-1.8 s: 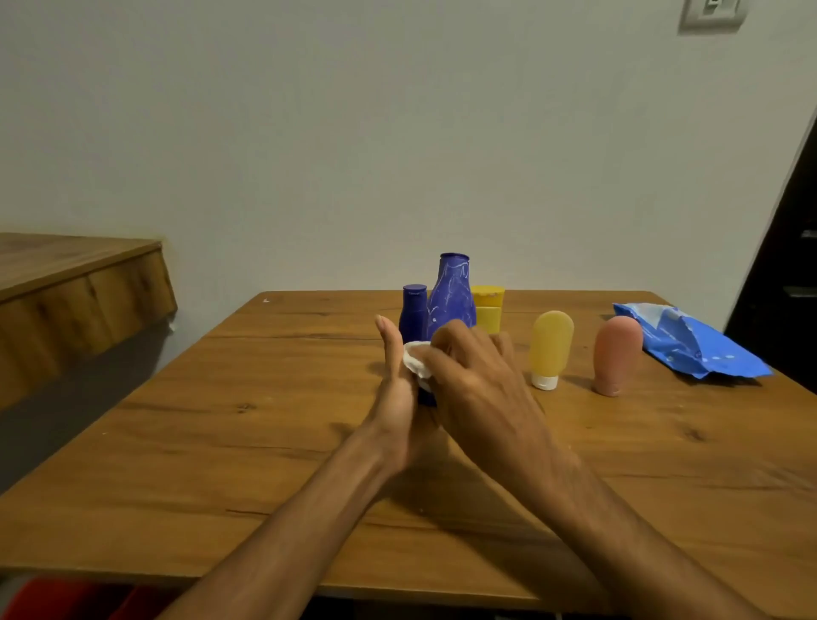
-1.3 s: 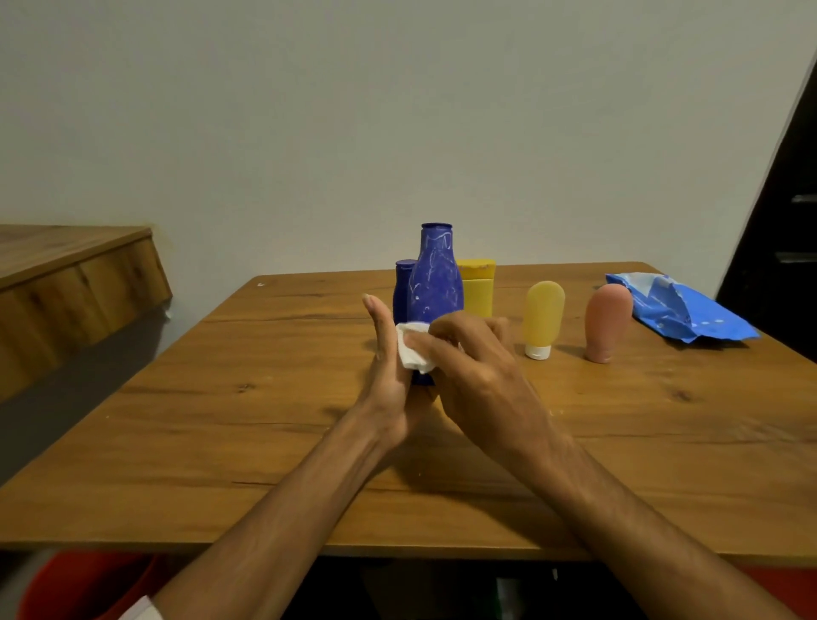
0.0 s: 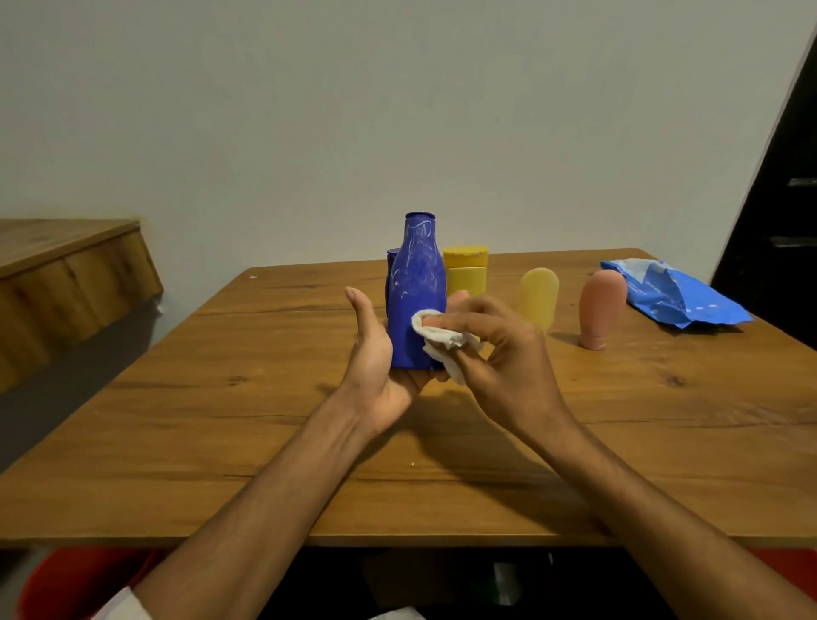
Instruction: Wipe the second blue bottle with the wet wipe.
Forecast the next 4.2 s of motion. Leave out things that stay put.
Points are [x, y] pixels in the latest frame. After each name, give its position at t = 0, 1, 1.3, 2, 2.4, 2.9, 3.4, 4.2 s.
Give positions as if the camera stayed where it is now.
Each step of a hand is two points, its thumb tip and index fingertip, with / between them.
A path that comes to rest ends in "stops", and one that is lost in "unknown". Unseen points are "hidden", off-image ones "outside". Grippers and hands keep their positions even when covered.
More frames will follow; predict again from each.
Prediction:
large blue bottle: [417, 294] [431, 296] [446, 308] [449, 308] [416, 296] [422, 299] stops
white wet wipe: [440, 337] [425, 333] [427, 321] [434, 320] [432, 337] [444, 321] [452, 327] [468, 302]
left hand: [355, 288]/[434, 298] [369, 284]/[446, 312] [402, 291]/[454, 306] [407, 287]/[457, 305] [383, 285]/[446, 303] [390, 287]/[446, 300] [389, 286]/[453, 296] [399, 282]/[463, 296]
right hand: [434, 337]/[429, 307] [430, 357]/[420, 318] [430, 356]/[430, 315] [438, 327]/[431, 306] [433, 355]/[422, 325] [441, 321]/[435, 292] [442, 323]/[434, 301] [464, 292]/[454, 269]

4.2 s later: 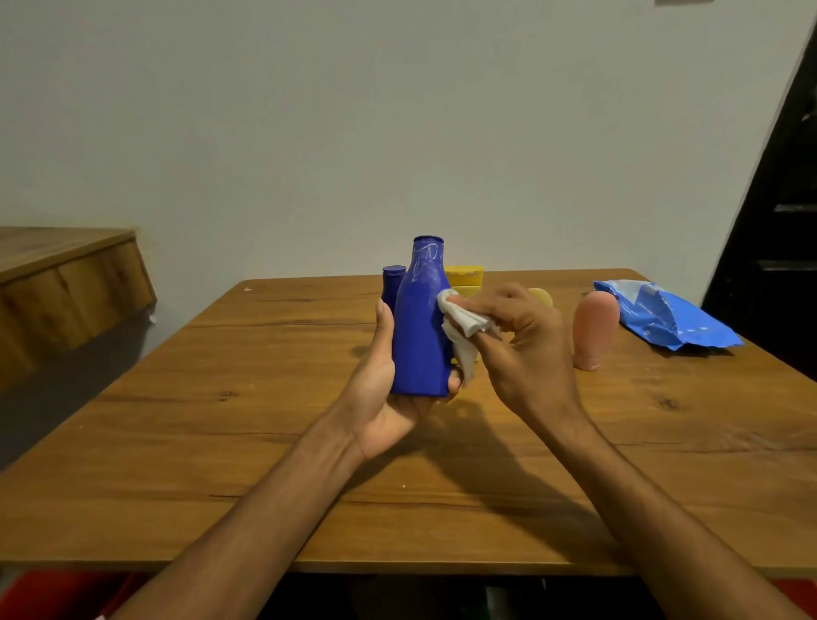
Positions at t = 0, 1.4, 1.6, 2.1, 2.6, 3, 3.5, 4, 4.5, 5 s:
large blue bottle: [423, 318] [441, 332] [445, 331] [446, 333] [448, 337] [454, 339] [456, 341] [455, 337] [451, 338] [437, 330]
white wet wipe: [462, 322] [463, 313] [478, 297] [460, 304] [449, 309] [446, 309] [457, 302] [460, 298] [486, 282] [484, 293]
left hand: [394, 301]/[458, 315] [414, 307]/[468, 325] [415, 308]/[475, 330] [418, 309]/[474, 334] [422, 315]/[472, 341] [438, 320]/[469, 350] [431, 323]/[473, 356] [431, 319]/[478, 355] [424, 310]/[482, 341] [411, 303]/[478, 333]
right hand: [459, 313]/[449, 289] [460, 316]/[450, 281] [475, 300]/[469, 265] [467, 309]/[453, 274] [458, 315]/[445, 288] [453, 318]/[444, 294] [460, 319]/[457, 286] [471, 302]/[457, 277] [490, 286]/[487, 245] [477, 285]/[476, 263]

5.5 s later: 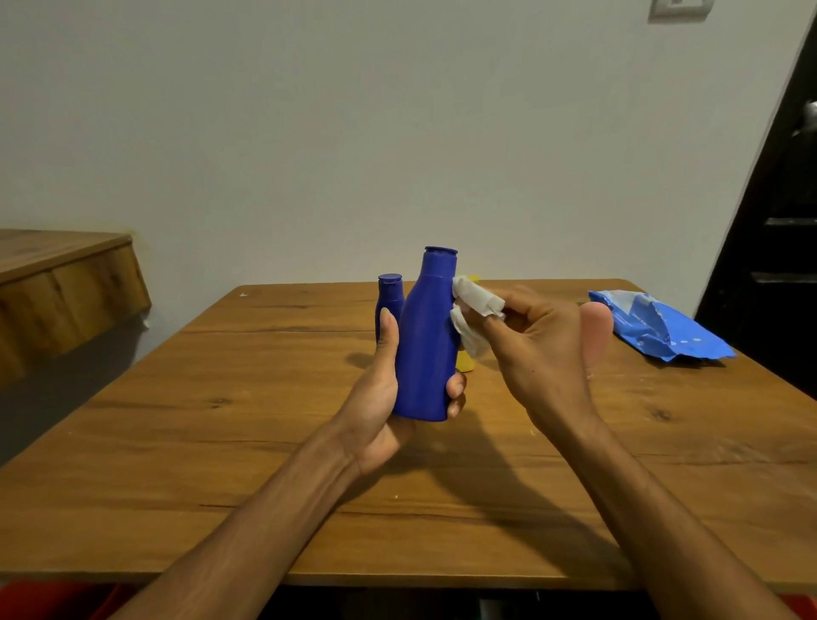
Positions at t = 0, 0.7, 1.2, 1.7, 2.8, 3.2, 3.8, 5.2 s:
large blue bottle: [428, 336] [432, 345] [421, 336] [427, 340] [438, 343] [441, 347] [437, 346] [407, 325]
white wet wipe: [474, 306] [474, 309] [432, 352] [465, 317] [453, 325] [440, 324] [437, 334] [435, 352]
left hand: [399, 312]/[465, 336] [404, 320]/[468, 349] [387, 317]/[441, 334] [400, 318]/[453, 334] [407, 327]/[452, 341] [415, 333]/[455, 358] [412, 331]/[455, 350] [374, 310]/[427, 323]
right hand: [463, 298]/[462, 288] [467, 294]/[468, 280] [429, 359]/[419, 332] [458, 307]/[455, 293] [447, 325]/[443, 291] [447, 343]/[445, 303] [438, 349]/[432, 314] [427, 350]/[425, 322]

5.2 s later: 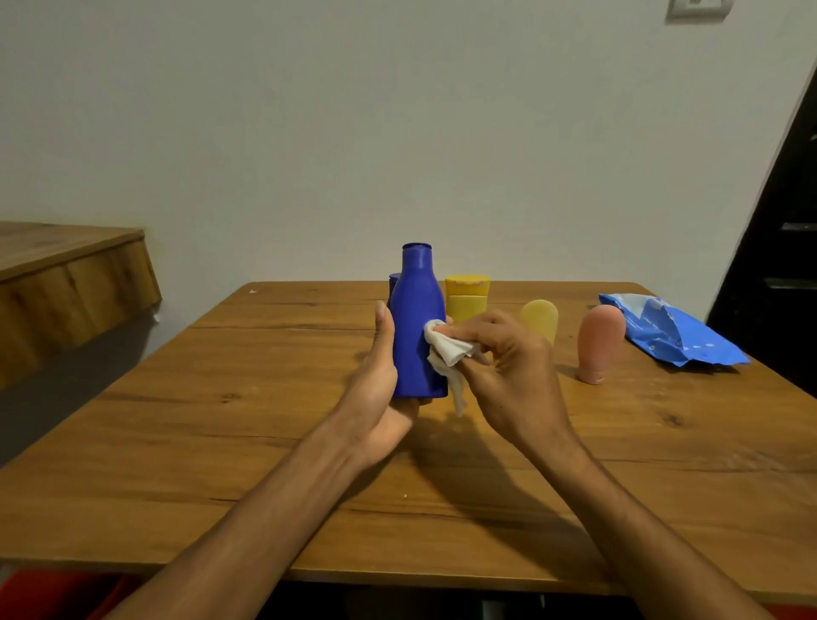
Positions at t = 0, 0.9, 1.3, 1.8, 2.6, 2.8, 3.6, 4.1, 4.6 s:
large blue bottle: [419, 323] [439, 341] [450, 352] [403, 319] [381, 311] [391, 312] [421, 312] [416, 309] [426, 309]
white wet wipe: [447, 352] [462, 339] [476, 325] [430, 387] [437, 349] [431, 354] [455, 344] [455, 346] [417, 378]
left hand: [387, 308]/[439, 322] [416, 323]/[450, 332] [427, 331]/[458, 349] [371, 303]/[423, 322] [355, 284]/[406, 298] [359, 287]/[419, 308] [363, 295]/[428, 312] [362, 296]/[433, 304] [372, 298]/[448, 326]
right hand: [439, 349]/[437, 320] [456, 335]/[454, 307] [471, 319]/[469, 294] [425, 385]/[408, 358] [434, 349]/[432, 313] [426, 356]/[422, 319] [446, 339]/[444, 313] [447, 342]/[443, 315] [418, 395]/[405, 356]

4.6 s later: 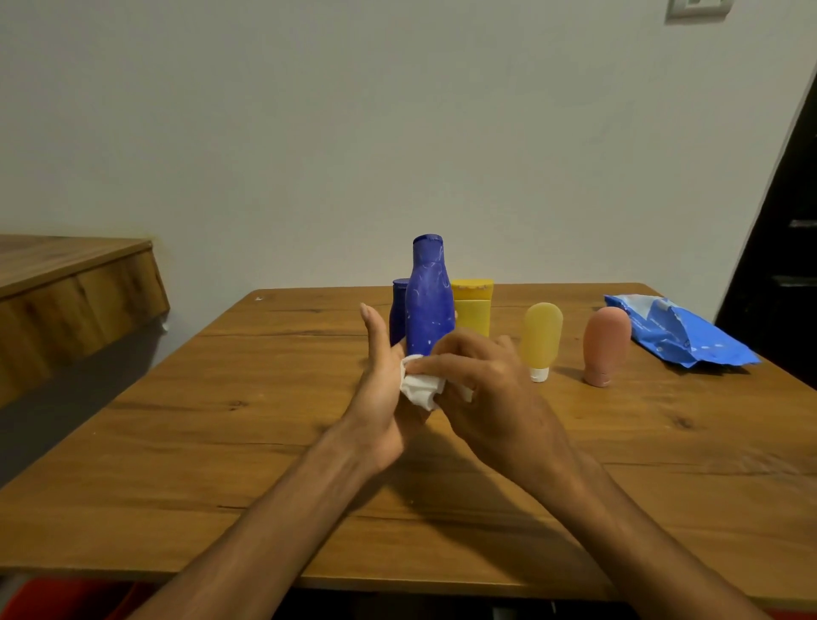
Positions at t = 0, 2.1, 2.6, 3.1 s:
white wet wipe: [421, 384] [440, 376] [455, 363] [461, 351]
right hand: [423, 401]/[409, 362] [434, 378]/[424, 349] [447, 359]/[440, 333] [453, 346]/[448, 324]

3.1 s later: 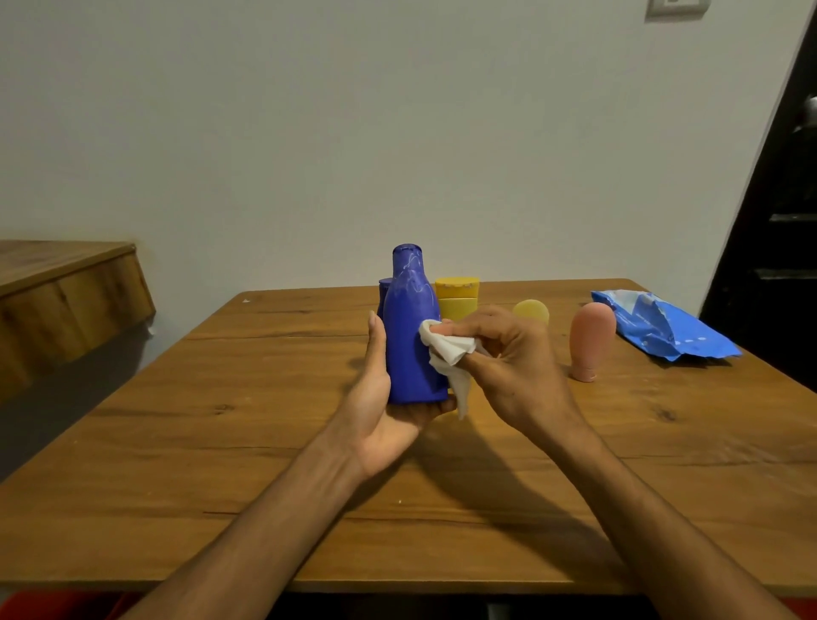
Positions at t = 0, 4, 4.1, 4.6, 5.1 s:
large blue bottle: [412, 327] [426, 339] [423, 336] [441, 346] [440, 347]
white wet wipe: [447, 349] [456, 336] [451, 338] [485, 307] [475, 316]
left hand: [386, 322]/[428, 350] [387, 318]/[439, 350] [385, 318]/[436, 348] [408, 322]/[475, 345] [411, 323]/[480, 354]
right hand: [438, 344]/[433, 322] [451, 331]/[442, 308] [443, 334]/[436, 313] [480, 296]/[472, 275] [469, 307]/[459, 282]

